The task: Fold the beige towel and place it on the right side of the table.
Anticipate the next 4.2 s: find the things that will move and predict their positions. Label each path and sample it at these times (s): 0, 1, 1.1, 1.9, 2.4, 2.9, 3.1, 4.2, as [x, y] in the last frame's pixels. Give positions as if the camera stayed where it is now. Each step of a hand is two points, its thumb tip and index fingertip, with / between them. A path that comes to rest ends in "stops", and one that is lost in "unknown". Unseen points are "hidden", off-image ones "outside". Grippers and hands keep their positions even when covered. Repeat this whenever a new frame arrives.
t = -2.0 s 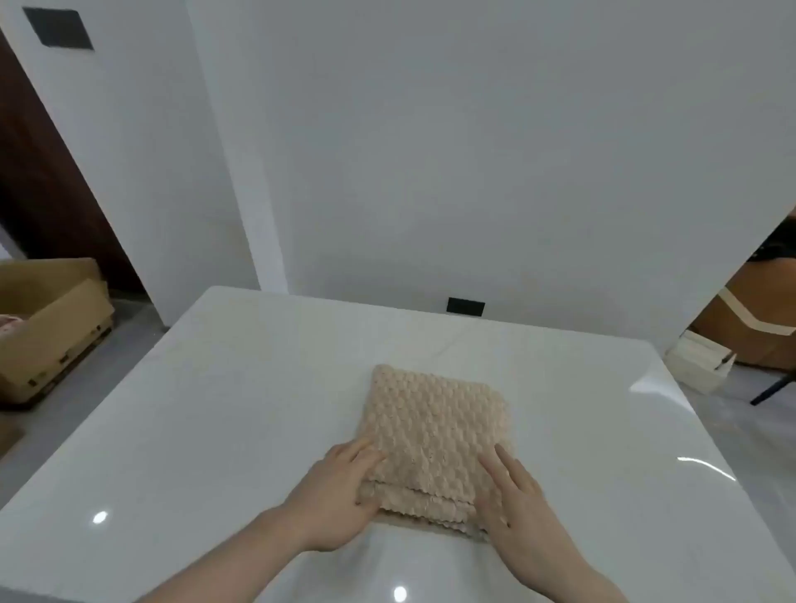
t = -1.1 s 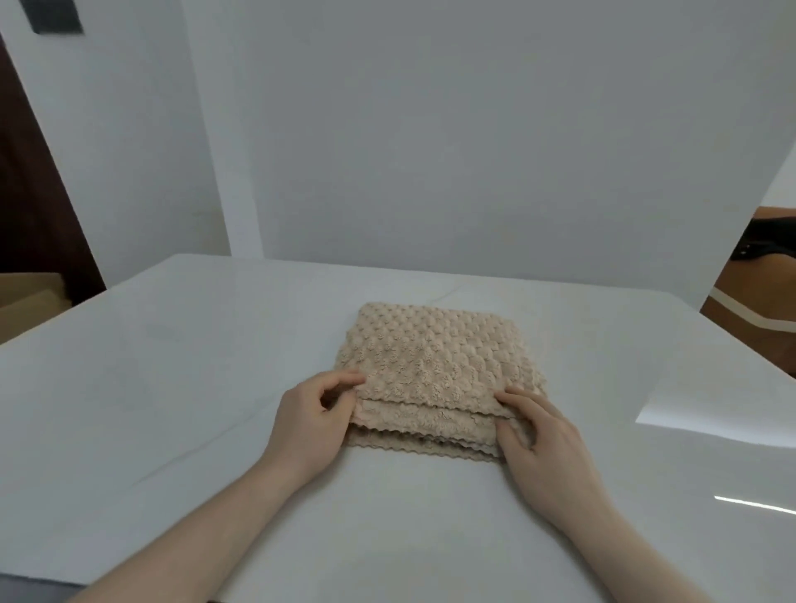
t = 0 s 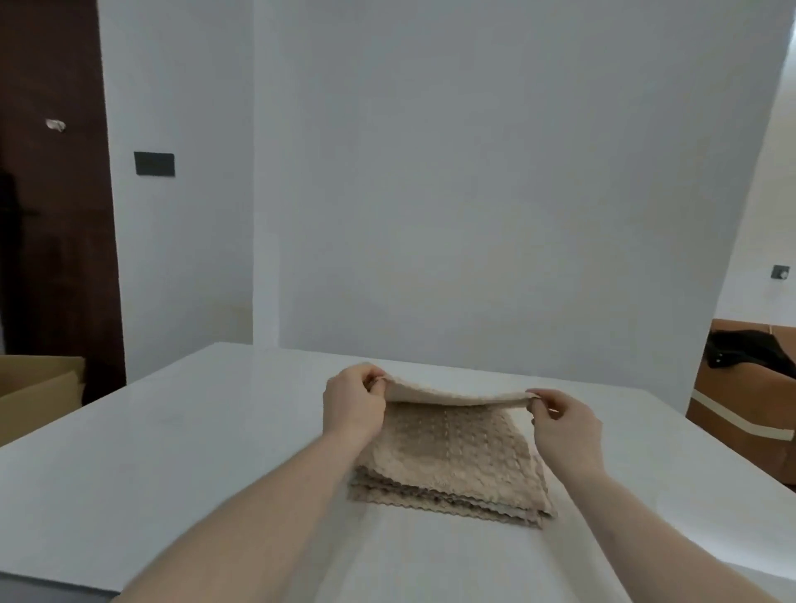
beige textured towel: [455, 397] [441, 539] [442, 529] [445, 520] [451, 535] [454, 540] [474, 545] [464, 541]
left hand: [380, 379]/[389, 382] [363, 399]/[348, 426] [363, 407]/[354, 438] [362, 433]/[367, 453] [357, 548]/[365, 558] [362, 544]/[358, 538] [469, 555]/[463, 506] [372, 539]/[370, 495]
right hand: [538, 402]/[524, 394] [553, 436]/[554, 450] [547, 442]/[546, 452] [554, 487]/[537, 485] outside/[563, 591] [577, 575]/[563, 598] [551, 536]/[563, 534] [543, 548]/[549, 548]

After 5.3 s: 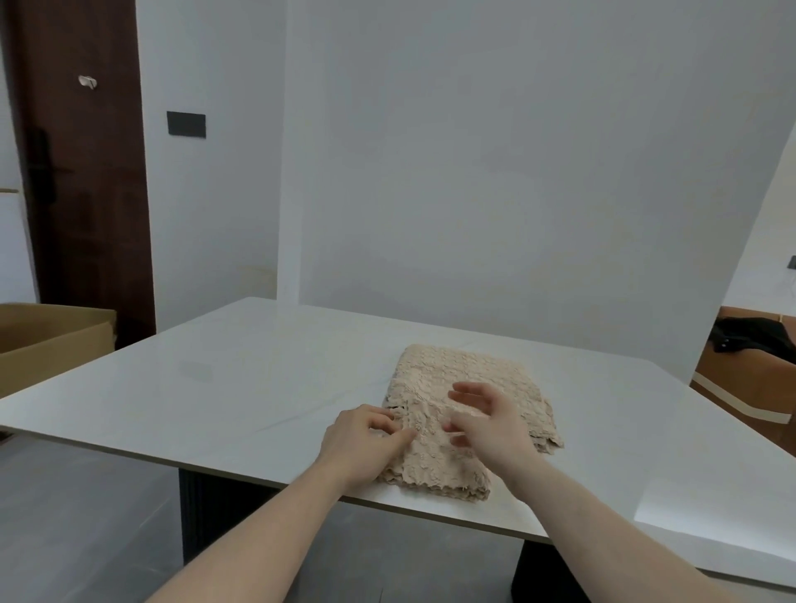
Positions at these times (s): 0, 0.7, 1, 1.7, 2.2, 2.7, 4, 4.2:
beige textured towel: [433, 454] [419, 449] [422, 450] [428, 450] [429, 444] [433, 408] [700, 258] [738, 277]
left hand: [418, 429]/[409, 444] [393, 426]/[390, 417] [414, 436]/[417, 406] [399, 425]/[386, 426] [396, 445]/[392, 431] [404, 427]/[390, 406] [651, 280]/[643, 268] [696, 304]/[677, 288]
right hand: [454, 418]/[453, 389] [440, 439]/[436, 411] [437, 446]/[441, 415] [466, 436]/[470, 425] [446, 449]/[466, 408] [452, 440]/[473, 417] [695, 300]/[675, 301] [736, 315]/[717, 312]

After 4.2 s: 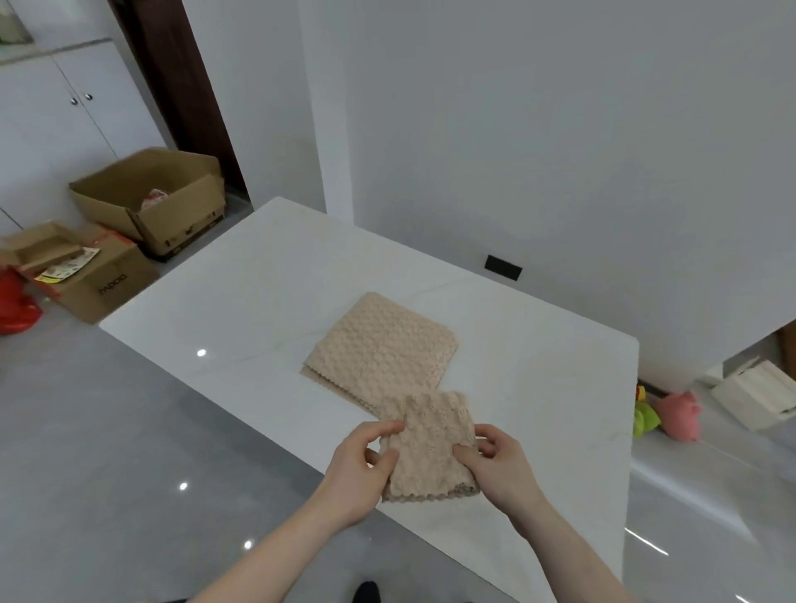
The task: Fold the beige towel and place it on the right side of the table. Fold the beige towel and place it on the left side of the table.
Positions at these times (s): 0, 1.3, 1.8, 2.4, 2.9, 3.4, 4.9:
beige textured towel: [428, 446] [568, 460] [606, 408] [613, 344] [608, 350] stops
left hand: [394, 447]/[404, 424] [563, 483]/[561, 449] [613, 431]/[600, 397] [640, 343]/[618, 330] [626, 392]/[619, 362] [619, 433]/[594, 403] [572, 542]/[540, 486]
right hand: [457, 451]/[454, 439] [613, 460]/[599, 445] [642, 403]/[628, 390] [639, 345]/[631, 333] [637, 375]/[617, 354] [652, 378]/[625, 349] [598, 500]/[573, 445]

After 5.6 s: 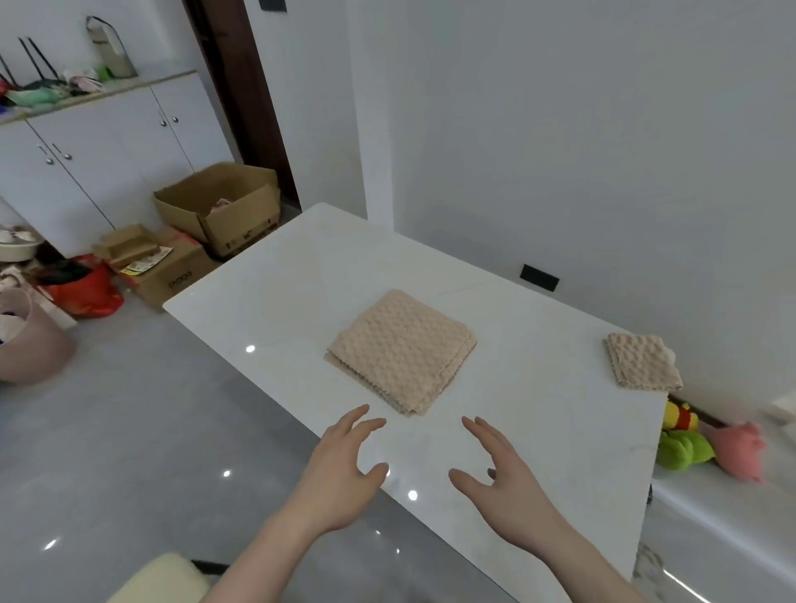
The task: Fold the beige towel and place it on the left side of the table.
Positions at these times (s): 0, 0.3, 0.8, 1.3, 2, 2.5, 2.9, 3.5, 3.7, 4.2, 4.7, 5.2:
beige textured towel: [403, 348] [403, 348] [403, 348] [403, 348] [403, 348] [400, 344] [402, 340] [400, 339] [401, 339] [367, 329] [326, 373] [354, 390]
left hand: [383, 460]/[385, 415] [347, 450]/[351, 407] [296, 379]/[311, 351] [314, 352]/[333, 334] [346, 364]/[361, 347] [337, 355]/[345, 354] [332, 344]/[340, 342] [331, 338]/[334, 345] [332, 339]/[334, 347] [290, 301]/[297, 299] [231, 316]/[233, 324] [284, 331]/[287, 336]
right hand: [455, 470]/[465, 415] [427, 447]/[438, 397] [365, 391]/[387, 359] [364, 378]/[384, 356] [373, 390]/[388, 373] [370, 387]/[388, 373] [391, 391]/[393, 383] [408, 392]/[400, 392] [407, 393]/[402, 386] [371, 371]/[366, 361] [323, 388]/[318, 385] [373, 388]/[369, 390]

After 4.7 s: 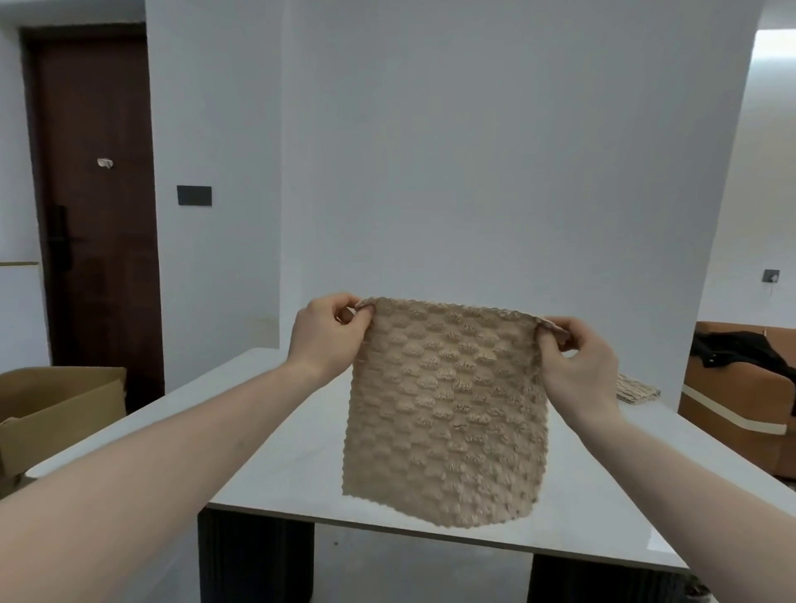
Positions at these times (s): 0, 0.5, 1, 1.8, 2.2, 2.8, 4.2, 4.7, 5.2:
beige textured towel: [448, 413] [453, 466] [451, 457] [451, 478] [449, 482] [459, 483] [457, 485] [431, 474] [408, 489]
left hand: [369, 305]/[366, 322] [380, 370]/[385, 376] [384, 386]/[390, 381] [375, 469]/[387, 459] [382, 483]/[384, 489] [454, 488]/[445, 455] [379, 469]/[368, 439] [372, 456]/[369, 430] [367, 440]/[381, 455]
right hand: [544, 326]/[536, 325] [529, 386]/[526, 389] [517, 394]/[508, 393] [533, 486]/[524, 485] [528, 505]/[522, 511] [478, 486]/[485, 456] [511, 469]/[515, 469] [467, 419]/[460, 409] [395, 445]/[396, 422]

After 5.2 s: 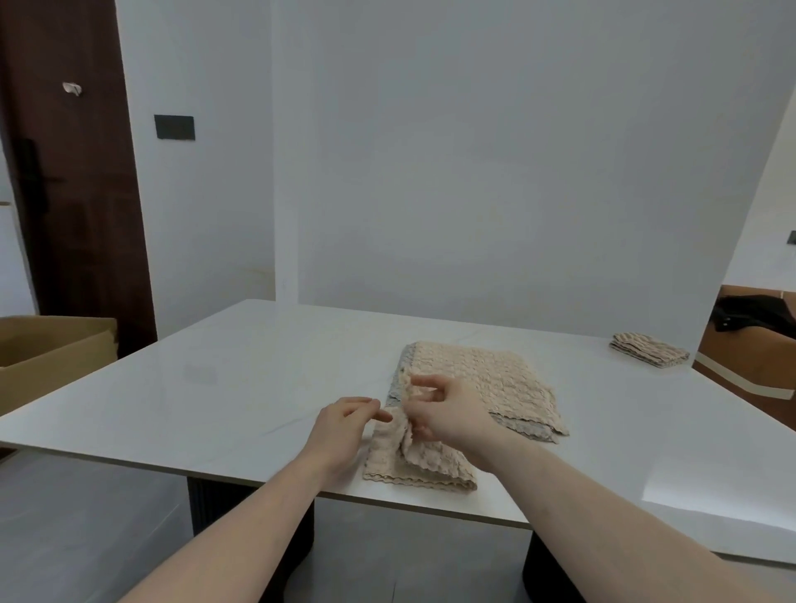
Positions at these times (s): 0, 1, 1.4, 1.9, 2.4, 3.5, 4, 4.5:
beige textured towel: [420, 455] [420, 443] [420, 445] [419, 442] [423, 442] [458, 330] [336, 256] [171, 243]
left hand: [375, 403]/[392, 420] [407, 432]/[409, 399] [404, 438]/[398, 407] [375, 430]/[364, 408] [393, 436]/[379, 415] [418, 334]/[404, 323] [281, 250]/[272, 225] [120, 245]/[128, 230]
right hand: [410, 410]/[410, 383] [432, 443]/[435, 409] [434, 444]/[443, 410] [444, 439]/[463, 411] [450, 441]/[463, 413] [506, 344]/[496, 334] [376, 269]/[375, 269] [204, 245]/[212, 246]

